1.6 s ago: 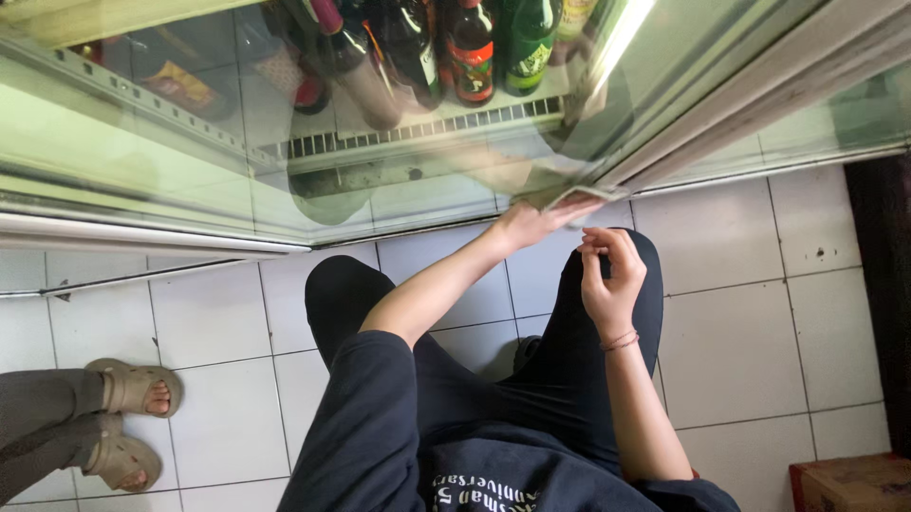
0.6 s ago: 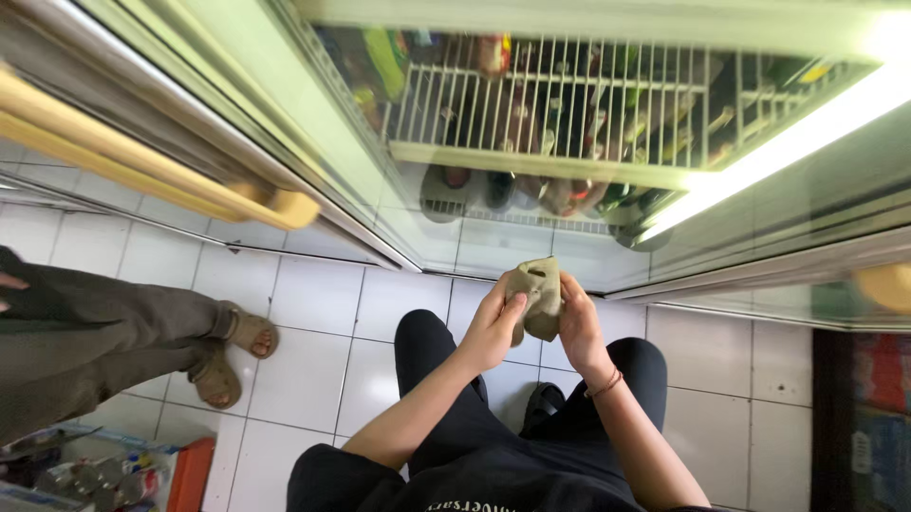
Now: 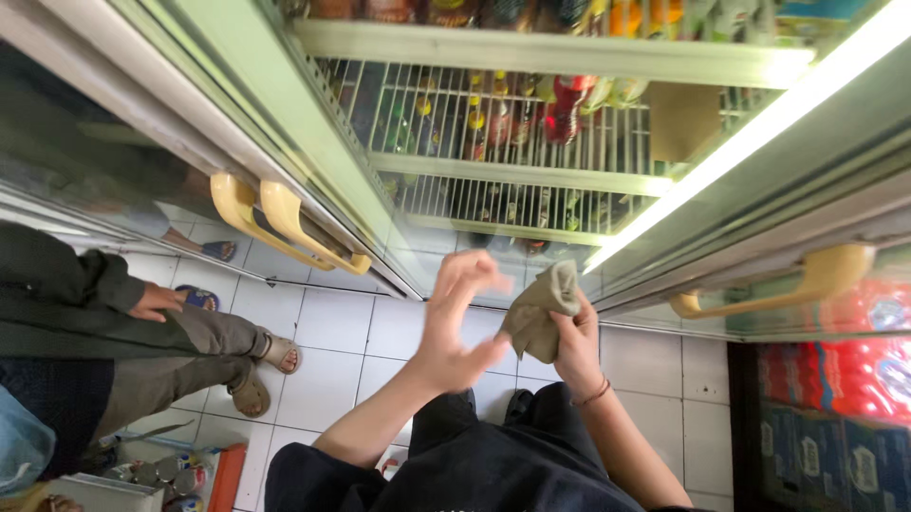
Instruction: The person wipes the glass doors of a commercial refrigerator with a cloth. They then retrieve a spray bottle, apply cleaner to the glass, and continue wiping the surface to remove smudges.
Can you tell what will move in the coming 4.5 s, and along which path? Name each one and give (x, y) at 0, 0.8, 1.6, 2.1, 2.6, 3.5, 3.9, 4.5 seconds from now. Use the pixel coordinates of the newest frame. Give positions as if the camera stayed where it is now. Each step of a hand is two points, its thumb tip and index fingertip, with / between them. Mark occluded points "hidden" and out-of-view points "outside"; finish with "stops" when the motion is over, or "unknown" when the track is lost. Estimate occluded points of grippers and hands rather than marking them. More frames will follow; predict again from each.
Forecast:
olive green cloth: (542, 309) (625, 316) (625, 340) (636, 360) (568, 352) (558, 195) outside outside
left hand: (506, 337)/(495, 290) (625, 332)/(614, 290) outside/(648, 447) (588, 426)/(576, 379) (590, 408)/(560, 327) (560, 182)/(613, 179) (792, 80)/outside (870, 291)/outside
right hand: (552, 309)/(552, 279) (646, 302)/(652, 276) (630, 329)/(622, 289) (662, 351)/(644, 302) (572, 356)/(567, 303) (584, 272)/(580, 250) (773, 358)/(781, 336) outside

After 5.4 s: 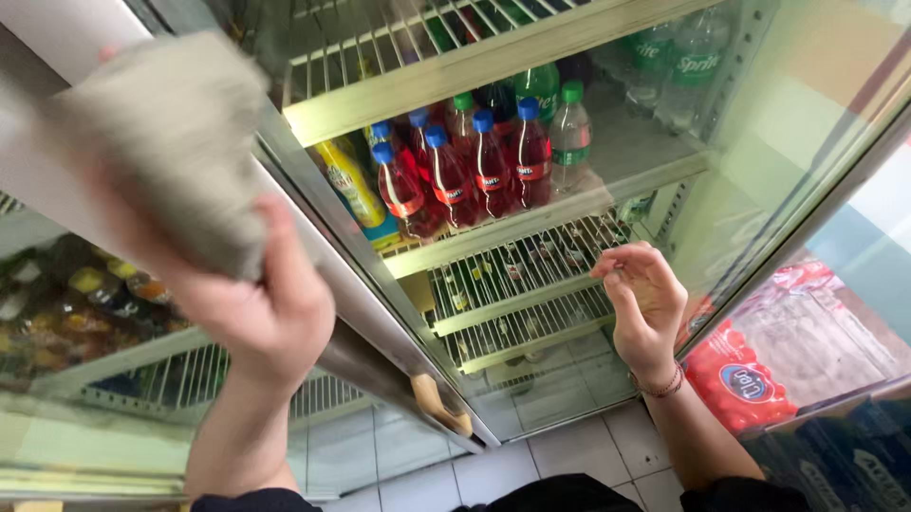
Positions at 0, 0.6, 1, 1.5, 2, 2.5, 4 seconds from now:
olive green cloth: (174, 149) (337, 153) (450, 249) (450, 351) outside outside outside
left hand: (280, 203)/(155, 159) (382, 189)/(316, 134) (432, 256)/(451, 237) (445, 387)/(427, 350) outside outside outside
right hand: (610, 274)/(607, 255) (606, 286)/(601, 267) (560, 306)/(557, 292) (483, 366)/(472, 345) outside outside outside

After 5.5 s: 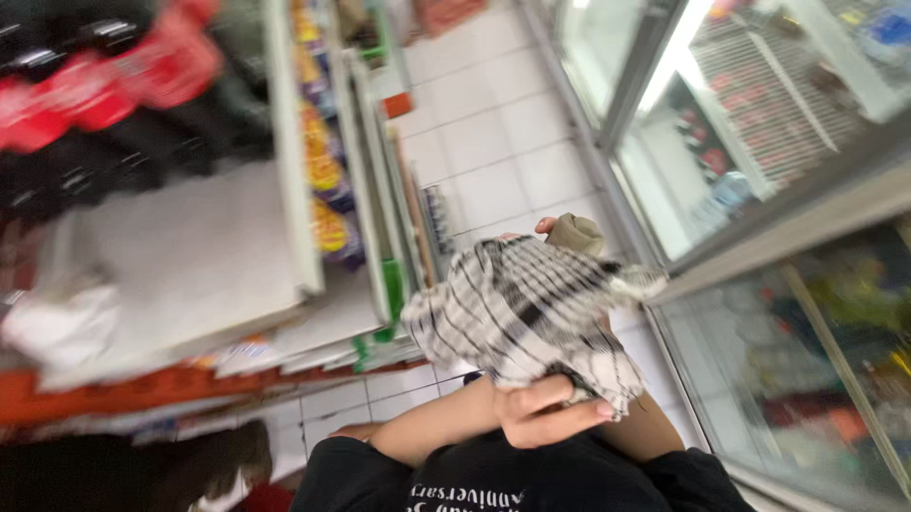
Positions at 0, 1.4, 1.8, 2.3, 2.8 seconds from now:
olive green cloth: (575, 235) outside hidden hidden hidden
right hand: (540, 279)/(529, 241) outside unknown

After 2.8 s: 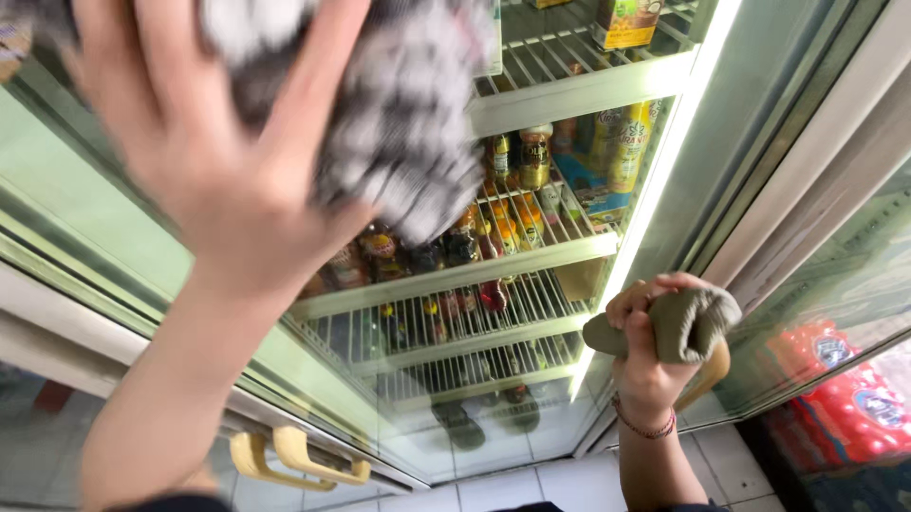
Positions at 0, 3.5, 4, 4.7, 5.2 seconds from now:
olive green cloth: (669, 324) (639, 230) (494, 336) (497, 401) (534, 430)
black and white checkered cloth: (356, 100) outside (303, 323) (279, 251) (384, 272)
left hand: (383, 183)/(338, 34) outside (295, 352)/(297, 351) (304, 302)/(271, 245) (387, 311)/(397, 270)
right hand: (634, 309)/(661, 286) (572, 230)/(652, 166) (451, 333)/(498, 288) (467, 388)/(492, 360) (501, 428)/(519, 393)

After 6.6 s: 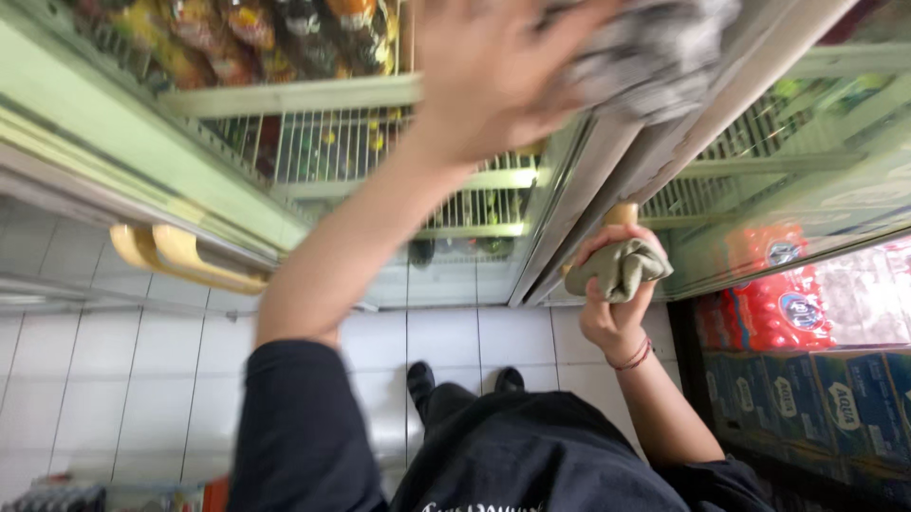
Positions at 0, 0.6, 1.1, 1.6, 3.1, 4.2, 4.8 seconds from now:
olive green cloth: (621, 267) (558, 285) (512, 282) (467, 294) (386, 306) (492, 313) (513, 306)
black and white checkered cloth: (641, 54) (498, 141) (404, 242) hidden (312, 274) (488, 240) (523, 245)
left hand: (562, 92)/(586, 26) (478, 193)/(468, 186) (417, 261)/(412, 252) unknown
right hand: (588, 278)/(628, 227) (536, 296)/(557, 253) (500, 294)/(502, 256) (458, 306)/(456, 265) (382, 313)/(382, 282) (488, 315)/(501, 297) (512, 306)/(526, 285)

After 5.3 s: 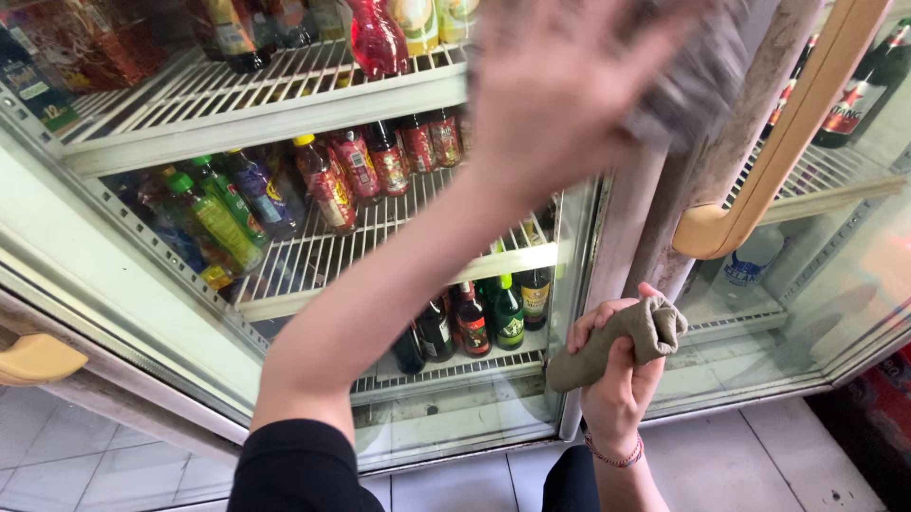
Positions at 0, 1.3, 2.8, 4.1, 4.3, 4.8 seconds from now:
olive green cloth: (621, 341) (466, 400) (389, 469) (452, 479) (456, 480) (494, 483)
black and white checkered cloth: (648, 68) (189, 287) (278, 413) (379, 461) (334, 409) (412, 461)
left hand: (617, 119)/(661, 51) (243, 309)/(228, 277) (322, 407)/(281, 405) (385, 465)/(352, 458) (374, 423)/(338, 407) (410, 480)/(416, 474)
right hand: (627, 335)/(646, 284) (453, 402)/(464, 357) (385, 472)/(380, 435) (441, 475)/(442, 443) (455, 474)/(455, 449) (507, 479)/(500, 463)

